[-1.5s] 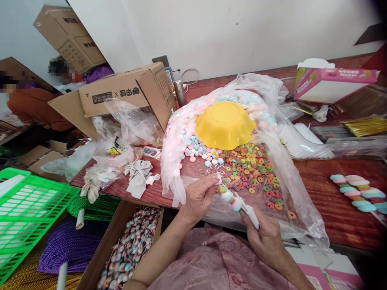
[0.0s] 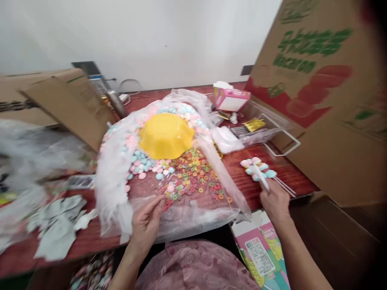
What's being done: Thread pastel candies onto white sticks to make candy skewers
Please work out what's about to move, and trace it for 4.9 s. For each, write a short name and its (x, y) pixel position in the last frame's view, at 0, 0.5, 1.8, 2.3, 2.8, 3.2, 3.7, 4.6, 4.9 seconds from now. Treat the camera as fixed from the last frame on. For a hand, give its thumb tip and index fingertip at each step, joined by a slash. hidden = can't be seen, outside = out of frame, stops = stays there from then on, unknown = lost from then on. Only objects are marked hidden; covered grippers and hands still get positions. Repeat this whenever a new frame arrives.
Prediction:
bundle of white sticks: (262, 178) (227, 198) (218, 202) (220, 200) (209, 207) (200, 214) (198, 219) (236, 187) (231, 196)
single white stick: hidden hidden (202, 194) (200, 191) (188, 200) (184, 203) (182, 207) (217, 179) (212, 184)
blue and pink marshmallow: hidden hidden hidden hidden (165, 189) (164, 193) (166, 191) (219, 184) (215, 190)
left hand: (166, 203)/(168, 196) (160, 202)/(165, 199) (161, 172)/(166, 173) (166, 176)/(170, 172) (167, 195)/(161, 182) (168, 198)/(165, 191) (166, 197)/(165, 188) (179, 188)/(183, 185) (188, 194)/(189, 194)
right hand: (266, 182)/(262, 181) (212, 202)/(209, 199) (205, 206)/(202, 208) (205, 204)/(201, 203) (201, 212)/(198, 217) (204, 219)/(191, 209) (196, 222)/(184, 213) (218, 195)/(217, 203) (217, 199)/(215, 203)

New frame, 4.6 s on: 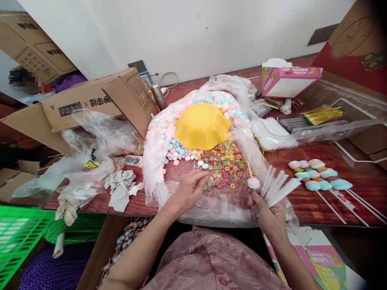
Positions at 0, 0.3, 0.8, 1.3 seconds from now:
bundle of white sticks: (277, 189) (269, 199) (269, 196) (245, 209)
single white stick: (252, 176) (244, 181) (244, 180) (227, 190)
blue and pink marshmallow: (253, 183) (248, 188) (248, 187) (234, 195)
left hand: (208, 179)/(212, 176) (216, 187)/(217, 187) (223, 183)/(222, 183) (217, 181)/(214, 179)
right hand: (252, 194)/(249, 202) (249, 198)/(247, 202) (250, 198)/(247, 204) (248, 211)/(237, 197)

